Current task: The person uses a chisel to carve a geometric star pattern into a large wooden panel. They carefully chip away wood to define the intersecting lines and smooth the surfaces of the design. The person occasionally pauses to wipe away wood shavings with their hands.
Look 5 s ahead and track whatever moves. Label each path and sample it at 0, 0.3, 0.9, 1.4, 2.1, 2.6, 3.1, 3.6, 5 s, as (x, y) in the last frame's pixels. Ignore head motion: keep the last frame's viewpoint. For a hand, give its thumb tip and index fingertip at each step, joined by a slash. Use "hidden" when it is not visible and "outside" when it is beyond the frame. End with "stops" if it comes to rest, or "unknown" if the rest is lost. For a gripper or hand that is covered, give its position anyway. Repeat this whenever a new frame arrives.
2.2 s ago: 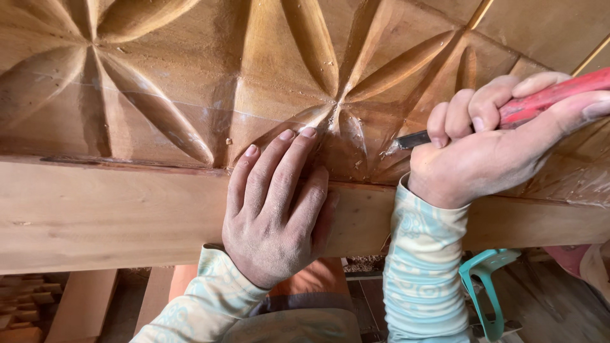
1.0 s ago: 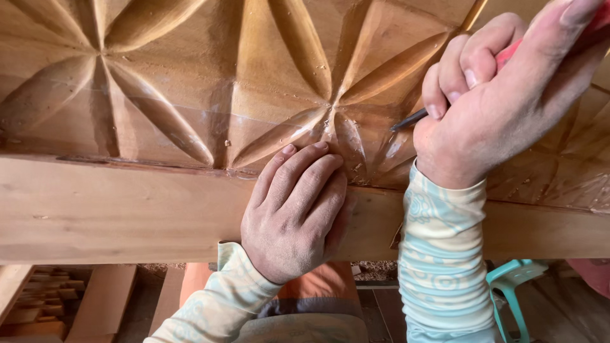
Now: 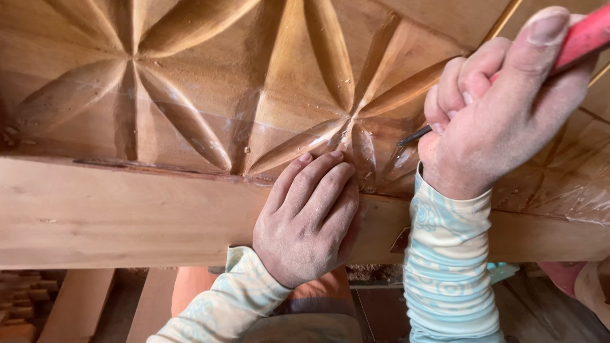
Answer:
red-handled chisel: (496, 81) (493, 82) (493, 85) (486, 91) (502, 77) (602, 117) outside (608, 101) (511, 85)
left hand: (354, 204)/(353, 179) (353, 206)/(353, 179) (354, 203)/(353, 177) (351, 203)/(353, 177) (355, 204)/(355, 176) (391, 232)/(404, 168) (415, 283)/(424, 242) (373, 277)/(379, 230) (542, 176)/(570, 66)
right hand: (538, 49)/(531, 26) (543, 53)/(541, 25) (537, 52)/(516, 50) (523, 56)/(511, 40) (519, 61)/(504, 42) outside (566, 120)/outside (468, 233)/(488, 223) (492, 121)/(445, 57)

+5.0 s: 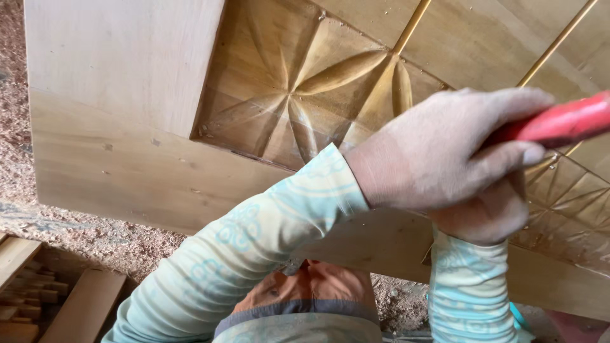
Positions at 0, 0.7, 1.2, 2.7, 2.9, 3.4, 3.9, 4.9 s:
red-handled chisel: (522, 130) (520, 188) (445, 231) (418, 222) (418, 220) (414, 217) (410, 221) (416, 219)
left hand: (537, 159)/(550, 115) (370, 243)/(385, 207) (391, 238)/(413, 192) (393, 218)/(401, 176) (393, 217)/(401, 177) (392, 214)/(403, 175) (393, 214)/(404, 172) (398, 212)/(408, 172)
right hand: (512, 143)/(482, 109) (564, 197)/(532, 175) (484, 266)/(477, 251) (422, 260)/(422, 271) (422, 259)/(420, 268) (422, 264)/(416, 263) (420, 272)/(419, 267) (438, 262)/(432, 259)

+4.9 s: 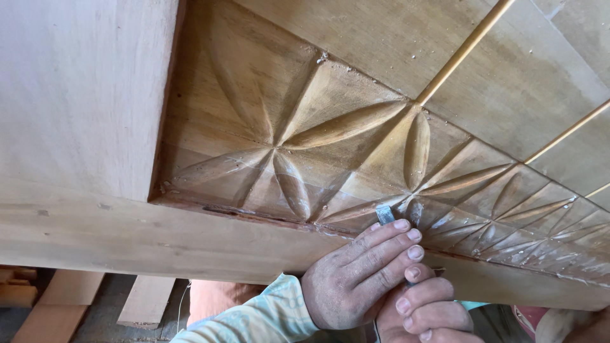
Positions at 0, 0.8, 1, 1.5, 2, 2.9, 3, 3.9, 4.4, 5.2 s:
red-handled chisel: (416, 288) (412, 283) (417, 288) (410, 285) (411, 284) (423, 283) (422, 282) (426, 280) (427, 282) (421, 281)
right hand: (433, 341)/(426, 329) (423, 335)/(425, 326) (425, 338)/(428, 327) (412, 324)/(419, 328) (415, 334)/(420, 327) (430, 334)/(436, 325) (429, 330)/(435, 325) (443, 336)/(441, 320) (436, 331)/(442, 328) (429, 322)/(431, 317)

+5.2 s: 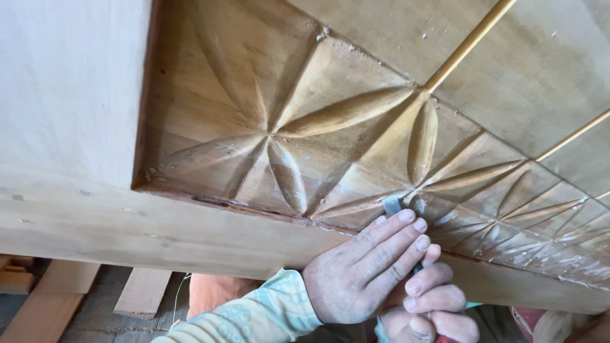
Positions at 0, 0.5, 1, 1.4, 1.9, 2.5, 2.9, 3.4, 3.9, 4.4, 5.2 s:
red-handled chisel: (421, 281) (499, 260) (558, 182) (502, 213) (496, 192) (489, 162) (484, 148) (480, 124) (498, 144) (490, 163) (479, 139)
left hand: (399, 280)/(420, 237) (414, 290)/(444, 251) (334, 246)/(340, 222) (380, 233)/(404, 216) (383, 233)/(405, 222) (389, 226)/(398, 213) (393, 217)/(392, 208) (391, 212)/(394, 205) (395, 223)/(393, 213) (391, 228)/(391, 219) (396, 226)/(395, 215)
right hand: (428, 324)/(431, 319) (598, 333)/(544, 299) outside/(524, 226) outside/(458, 248) (546, 333)/(473, 213) (556, 304)/(464, 218) (559, 270)/(465, 204) (557, 167)/(475, 173) (579, 213)/(475, 189) (552, 289)/(463, 210) (561, 206)/(475, 192)

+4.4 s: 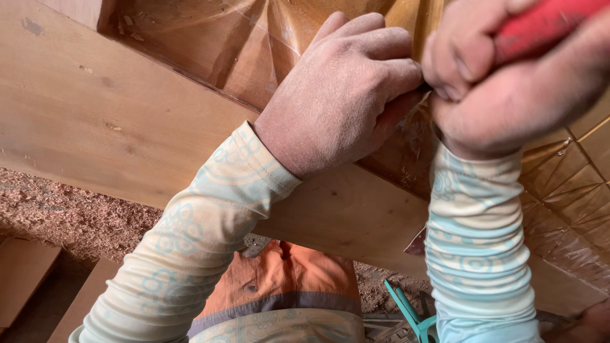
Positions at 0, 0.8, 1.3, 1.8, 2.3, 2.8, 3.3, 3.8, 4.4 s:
red-handled chisel: (503, 44) (489, 26) (478, 3) (581, 42) outside stops
small dark red sandpaper piece: (417, 243) (417, 243) (417, 243) (417, 243) (417, 243) (423, 235) (389, 251) hidden hidden
left hand: (407, 106)/(408, 91) (414, 99)/(413, 83) (406, 94)/(408, 78) (382, 139)/(392, 116) (416, 122)/(434, 99) (407, 105)/(397, 90) (431, 268)/(421, 246) (415, 146)/(424, 114) (417, 141)/(410, 125)
right hand: outside/(486, 75) (606, 6)/(495, 61) outside/(489, 31) outside/(609, 87) (533, 178)/(579, 164) (427, 257)/(453, 245) (378, 253)/(394, 240) (500, 208)/(521, 216) (506, 209)/(522, 218)

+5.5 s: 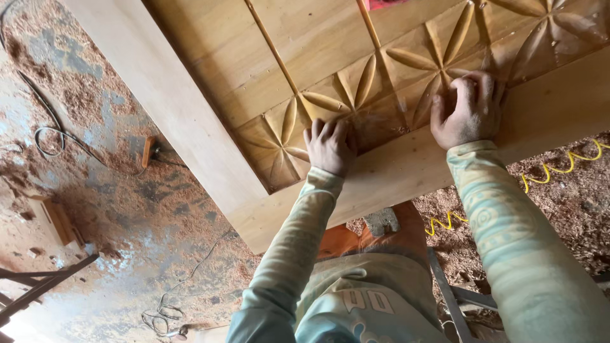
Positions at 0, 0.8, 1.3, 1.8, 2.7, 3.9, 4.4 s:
left hand: (352, 130)/(349, 129) (345, 127)/(342, 125) (353, 150)/(352, 129) (354, 146)/(356, 131) (347, 131)/(343, 129) (342, 134)/(342, 125) (347, 137)/(345, 131)

